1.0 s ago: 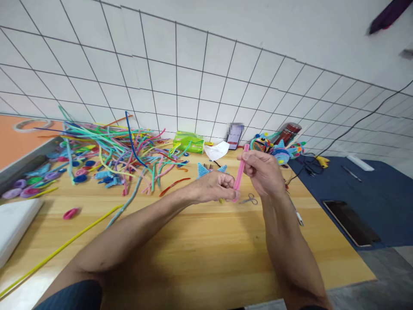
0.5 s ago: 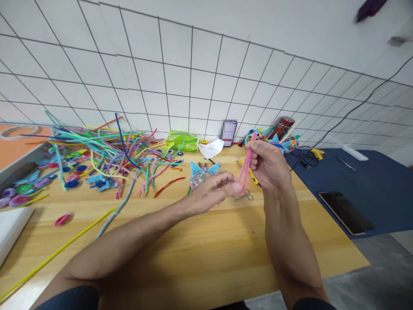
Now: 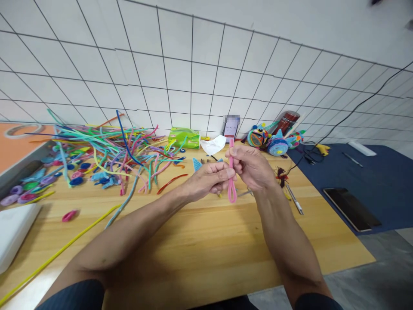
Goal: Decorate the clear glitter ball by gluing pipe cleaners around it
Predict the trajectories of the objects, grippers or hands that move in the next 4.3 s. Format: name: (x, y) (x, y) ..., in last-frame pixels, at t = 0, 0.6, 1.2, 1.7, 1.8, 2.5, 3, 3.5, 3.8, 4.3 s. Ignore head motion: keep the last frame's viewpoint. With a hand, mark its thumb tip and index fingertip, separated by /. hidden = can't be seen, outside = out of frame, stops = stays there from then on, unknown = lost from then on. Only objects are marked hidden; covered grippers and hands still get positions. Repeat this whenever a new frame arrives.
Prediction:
pink pipe cleaner: (232, 172) (239, 165) (235, 166) (238, 166) (244, 156) (235, 181) (236, 190) (238, 191) (232, 187) (239, 201)
left hand: (239, 171)/(228, 181) (249, 188)/(236, 192) (247, 192)/(234, 196) (254, 199)/(238, 199) (250, 187)/(235, 188) (233, 160)/(222, 167) (227, 175)/(218, 183) (242, 178)/(230, 176) (237, 182)/(226, 183) (240, 206)/(238, 206)
right hand: (227, 149)/(227, 156) (236, 146)/(235, 149) (231, 148)/(230, 155) (236, 146)/(234, 151) (245, 139)/(243, 144) (237, 181)/(233, 178) (230, 187)/(232, 196) (232, 186)/(229, 187) (236, 189)/(231, 192) (244, 206)/(243, 215)

